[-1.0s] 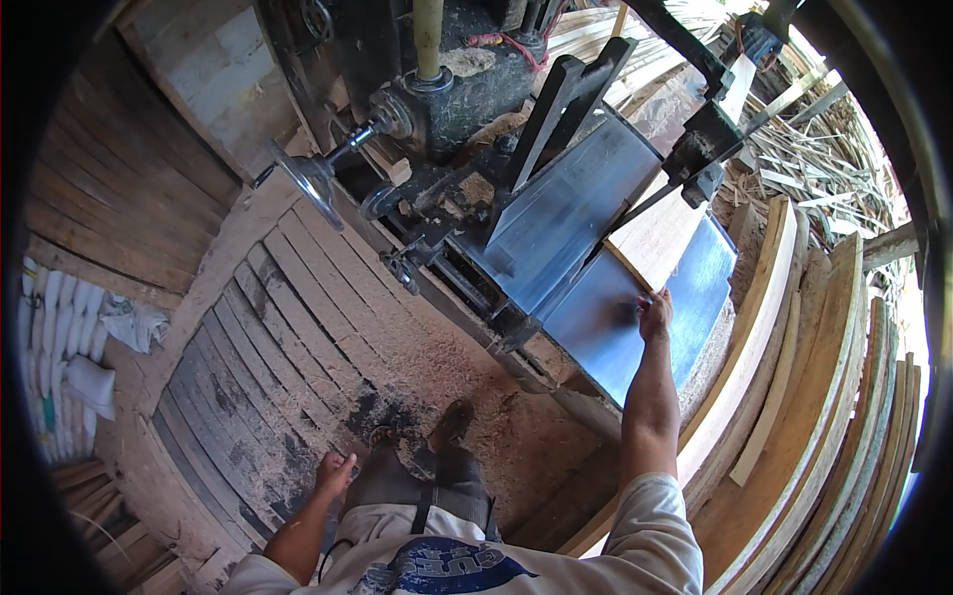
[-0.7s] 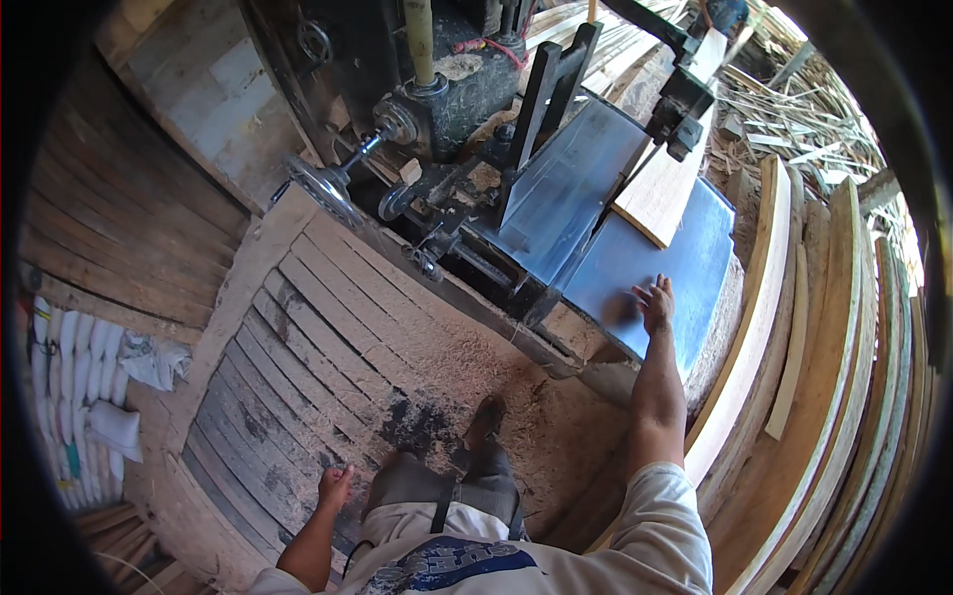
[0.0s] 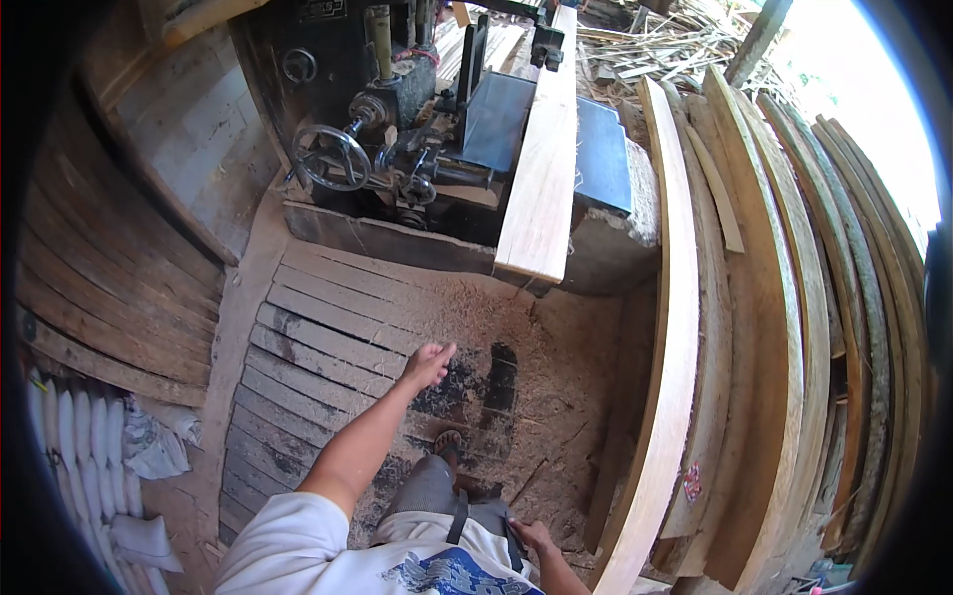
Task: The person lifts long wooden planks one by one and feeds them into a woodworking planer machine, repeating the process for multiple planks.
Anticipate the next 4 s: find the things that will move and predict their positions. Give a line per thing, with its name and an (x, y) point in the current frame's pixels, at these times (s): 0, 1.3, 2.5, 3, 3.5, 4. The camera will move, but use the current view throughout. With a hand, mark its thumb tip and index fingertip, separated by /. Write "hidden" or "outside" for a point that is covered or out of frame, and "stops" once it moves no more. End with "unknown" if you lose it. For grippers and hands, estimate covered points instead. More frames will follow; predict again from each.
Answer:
long pale wooden plank: (546, 156) outside outside outside outside (374, 587)
left hand: (454, 346)/(446, 357) outside outside outside outside outside
right hand: (510, 523)/(518, 529) outside outside outside outside outside

